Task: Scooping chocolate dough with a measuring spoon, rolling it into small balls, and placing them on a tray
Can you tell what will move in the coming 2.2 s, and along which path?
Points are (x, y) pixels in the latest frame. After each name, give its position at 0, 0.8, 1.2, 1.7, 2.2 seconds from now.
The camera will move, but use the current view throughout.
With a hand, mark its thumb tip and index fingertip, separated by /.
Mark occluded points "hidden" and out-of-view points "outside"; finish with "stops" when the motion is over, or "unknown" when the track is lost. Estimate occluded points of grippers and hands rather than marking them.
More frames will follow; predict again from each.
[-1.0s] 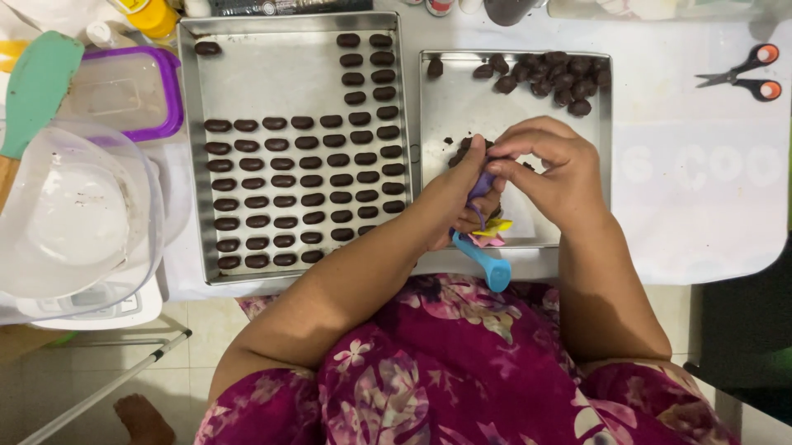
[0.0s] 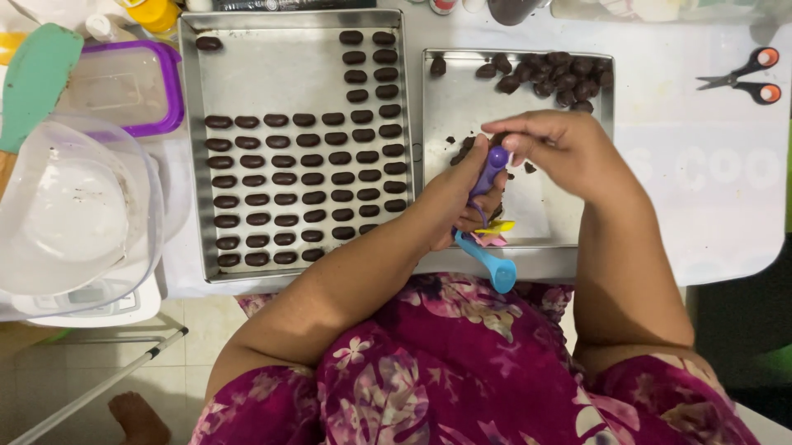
small chocolate dough ball: (499, 138) (456, 62) stops
chocolate dough chunk: hidden hidden hidden (509, 163) (533, 135)
right hand: (506, 144)/(493, 134) (482, 68)/(460, 53) (500, 172)/(484, 148) (505, 151)/(499, 152) (535, 167)/(530, 127)

